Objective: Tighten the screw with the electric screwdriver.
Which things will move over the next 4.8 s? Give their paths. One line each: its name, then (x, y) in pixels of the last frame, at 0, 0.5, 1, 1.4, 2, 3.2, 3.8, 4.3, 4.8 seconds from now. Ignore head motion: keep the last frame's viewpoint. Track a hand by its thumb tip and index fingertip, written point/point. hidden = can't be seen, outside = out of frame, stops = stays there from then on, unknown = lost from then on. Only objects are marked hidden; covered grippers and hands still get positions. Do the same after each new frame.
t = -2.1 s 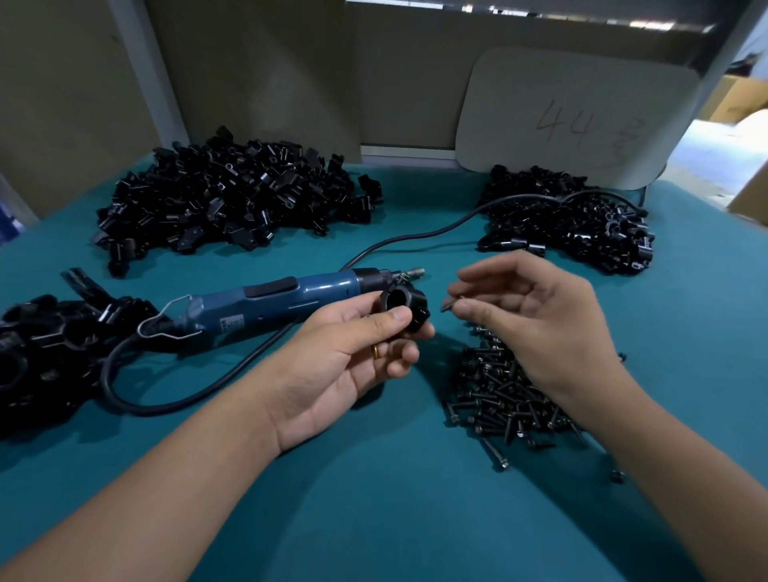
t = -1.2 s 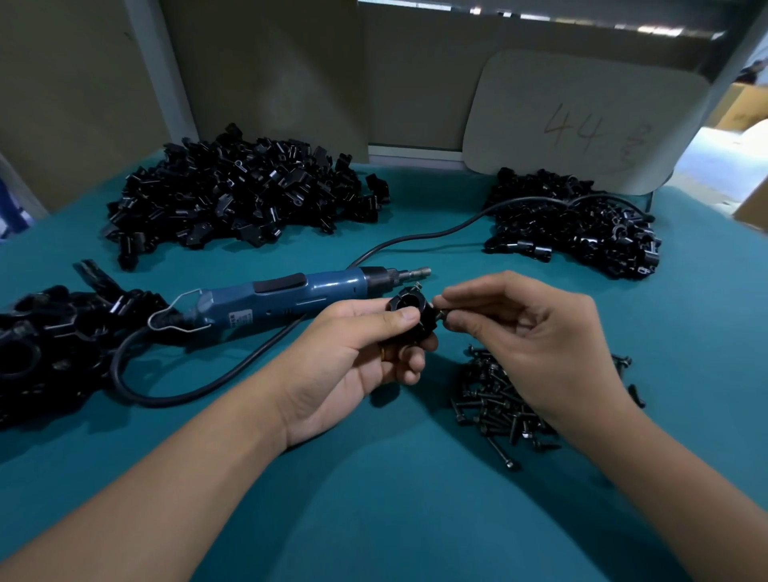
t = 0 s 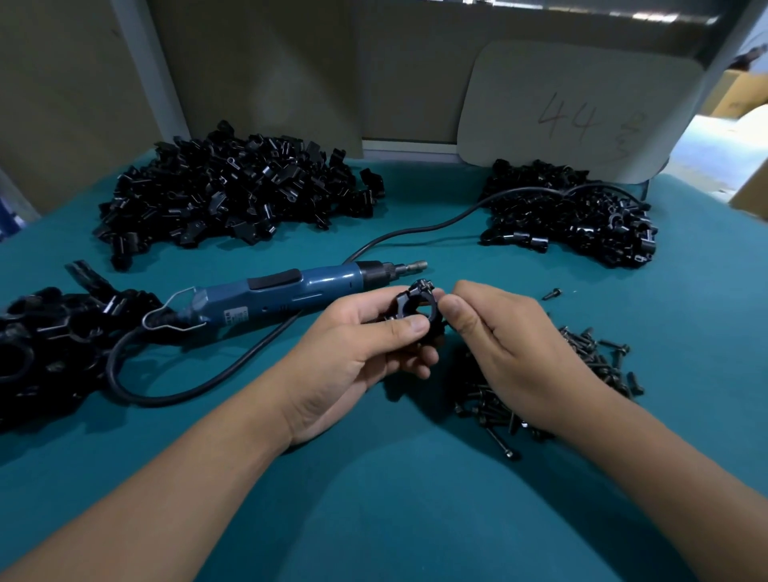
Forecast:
black plastic ring clamp assembly: (416, 310) (395, 291) (395, 291) (396, 298) (387, 299) (391, 309) (390, 299) (395, 300) (400, 292)
left hand: (425, 327)/(444, 308) (395, 282)/(421, 282) (403, 283)/(418, 260) (405, 289)/(416, 273) (405, 296)/(413, 280) (403, 327)/(417, 289) (402, 319)/(418, 275) (410, 325)/(422, 273) (414, 316)/(426, 269)
right hand: (442, 296)/(468, 337) (417, 270)/(433, 300) (426, 286)/(426, 295) (426, 302)/(413, 283) (426, 308)/(417, 292) (419, 314)/(432, 319) (419, 302)/(432, 324) (419, 295)/(443, 336) (423, 282)/(453, 319)

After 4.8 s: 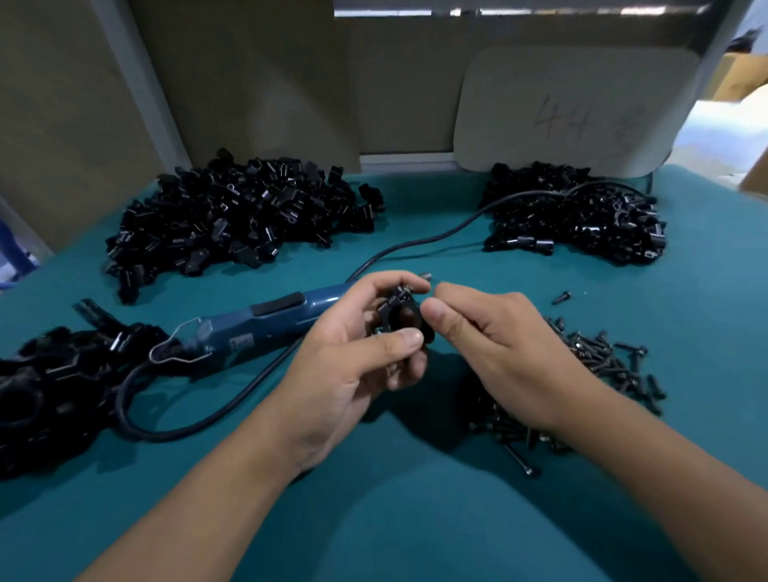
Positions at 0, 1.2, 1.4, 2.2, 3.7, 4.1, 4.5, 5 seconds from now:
blue electric screwdriver: (288, 318) (288, 318) (344, 303) (454, 282) (256, 286) (265, 285) (266, 287) (271, 286)
black plastic ring clamp assembly: (404, 316) (412, 299) (488, 272) (479, 347) (442, 328) (444, 336) (445, 341) (452, 337)
left hand: (420, 340)/(429, 290) (406, 315)/(406, 251) (363, 299)/(341, 255) (425, 325)/(404, 251) (234, 251)/(239, 249) (230, 244)/(249, 245) (232, 244)/(252, 248) (241, 246)/(249, 248)
right hand: (427, 303)/(461, 340) (427, 293)/(434, 319) (494, 245)/(483, 262) (433, 295)/(423, 281) (410, 324)/(431, 343) (407, 337)/(435, 348) (410, 343)/(438, 333) (420, 343)/(445, 333)

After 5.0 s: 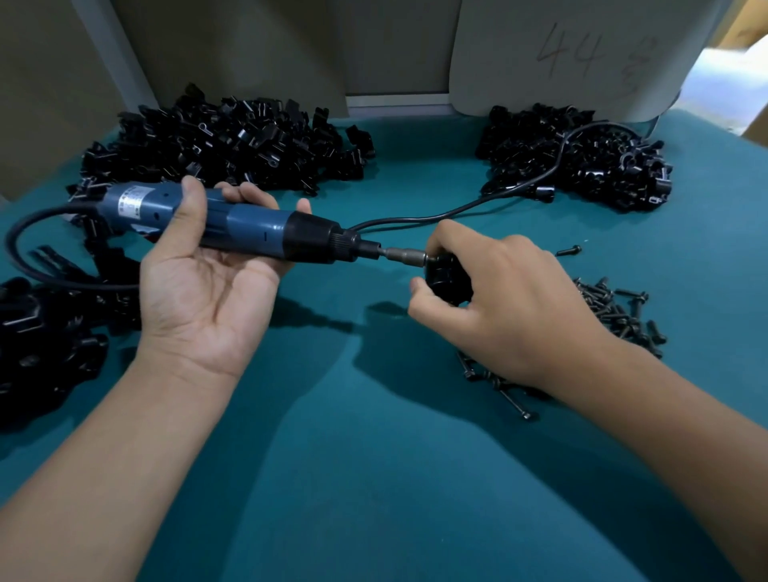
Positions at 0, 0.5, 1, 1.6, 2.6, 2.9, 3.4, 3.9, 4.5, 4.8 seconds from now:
blue electric screwdriver: (250, 228) (252, 232) (267, 237) (260, 229) (259, 239) (243, 239) (239, 237) (247, 239) (270, 241) (268, 242)
black plastic ring clamp assembly: (449, 277) (446, 277) (445, 281) (452, 274) (453, 223) (457, 236) (478, 222) (458, 259) (471, 265) (469, 262)
left hand: (210, 177)/(221, 183) (208, 180)/(224, 187) (221, 186)/(245, 194) (208, 179)/(232, 185) (225, 190)/(235, 195) (204, 187)/(220, 195) (198, 188)/(217, 195) (200, 189)/(226, 197) (234, 192)/(258, 198) (224, 191)/(244, 194)
right hand: (415, 283)/(441, 274) (408, 282)/(440, 278) (408, 282)/(447, 280) (414, 275)/(447, 280) (456, 232)/(449, 225) (459, 226)/(424, 183) (435, 243)/(460, 255) (453, 196)/(432, 262) (470, 212)/(446, 267) (470, 213)/(442, 265)

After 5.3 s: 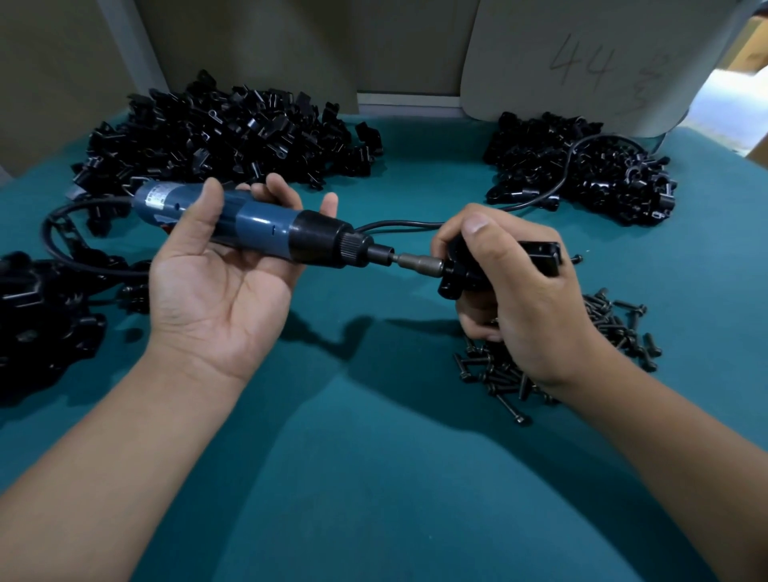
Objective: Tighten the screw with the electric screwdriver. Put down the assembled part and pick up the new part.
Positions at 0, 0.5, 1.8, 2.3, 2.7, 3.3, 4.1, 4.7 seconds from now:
blue electric screwdriver: (272, 229) (273, 231) (308, 297) (295, 301) (284, 305) (267, 311) (277, 255) (277, 255)
black plastic ring clamp assembly: (468, 266) (467, 267) hidden (155, 253) (141, 305) stops
small black plastic clamp half: hidden hidden hidden hidden hidden hidden (641, 200) (618, 225)
left hand: (228, 176)/(252, 187) (229, 175)/(250, 187) (361, 212)/(375, 232) unknown

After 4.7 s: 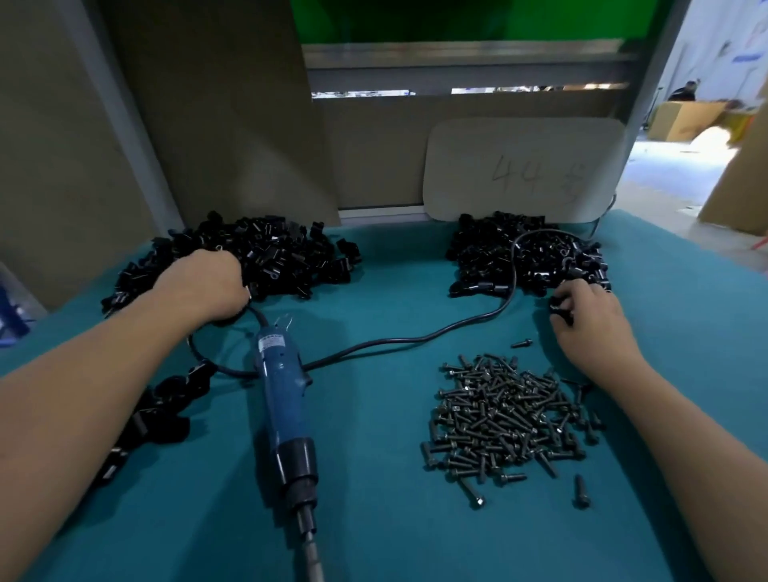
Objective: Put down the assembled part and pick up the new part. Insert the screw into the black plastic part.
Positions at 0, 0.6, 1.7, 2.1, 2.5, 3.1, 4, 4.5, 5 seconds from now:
black plastic bracket: (244, 300) hidden (378, 346) (372, 358) (372, 355) (372, 357) (358, 356) stops
small black plastic clamp half: (560, 308) (535, 317) (422, 331) (411, 348) (412, 346) (407, 356) (388, 357) stops
left hand: (242, 288)/(219, 302) (246, 307)/(220, 308) (402, 362)/(409, 344) (387, 360)/(406, 324) (405, 371)/(397, 338) (404, 374)/(396, 339) (386, 373)/(372, 345) unknown
right hand: (558, 319)/(559, 300) (548, 308)/(541, 305) (426, 357)/(432, 324) (418, 372)/(420, 340) (418, 375)/(420, 347) (415, 385)/(419, 353) (442, 401)/(443, 396) unknown

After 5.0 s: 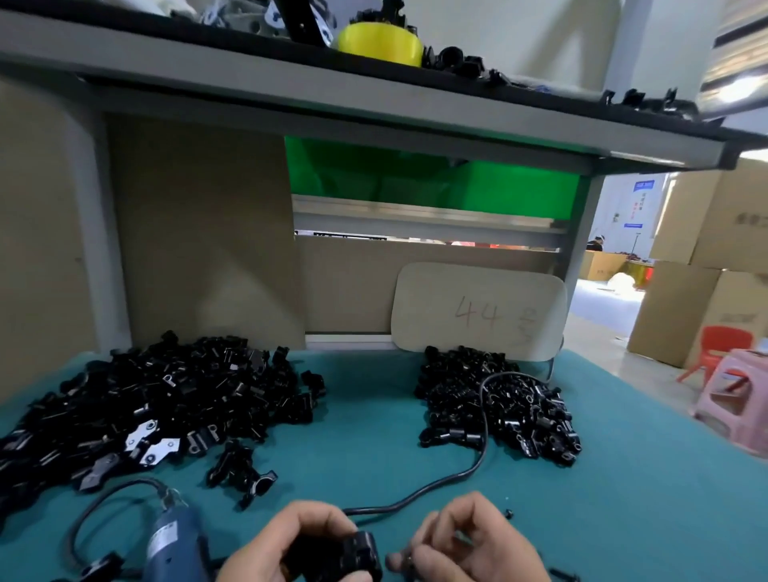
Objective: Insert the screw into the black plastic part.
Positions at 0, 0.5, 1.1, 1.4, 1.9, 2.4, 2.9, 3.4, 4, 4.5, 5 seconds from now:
black plastic bracket: (327, 571) (328, 570) (333, 580) outside outside (337, 581) outside outside outside outside outside
small black plastic clamp half: (368, 573) (371, 572) outside outside outside outside outside outside outside outside outside
dark metal screw: hidden hidden (403, 575) outside (398, 580) (399, 563) (398, 567) (401, 579) outside hidden hidden

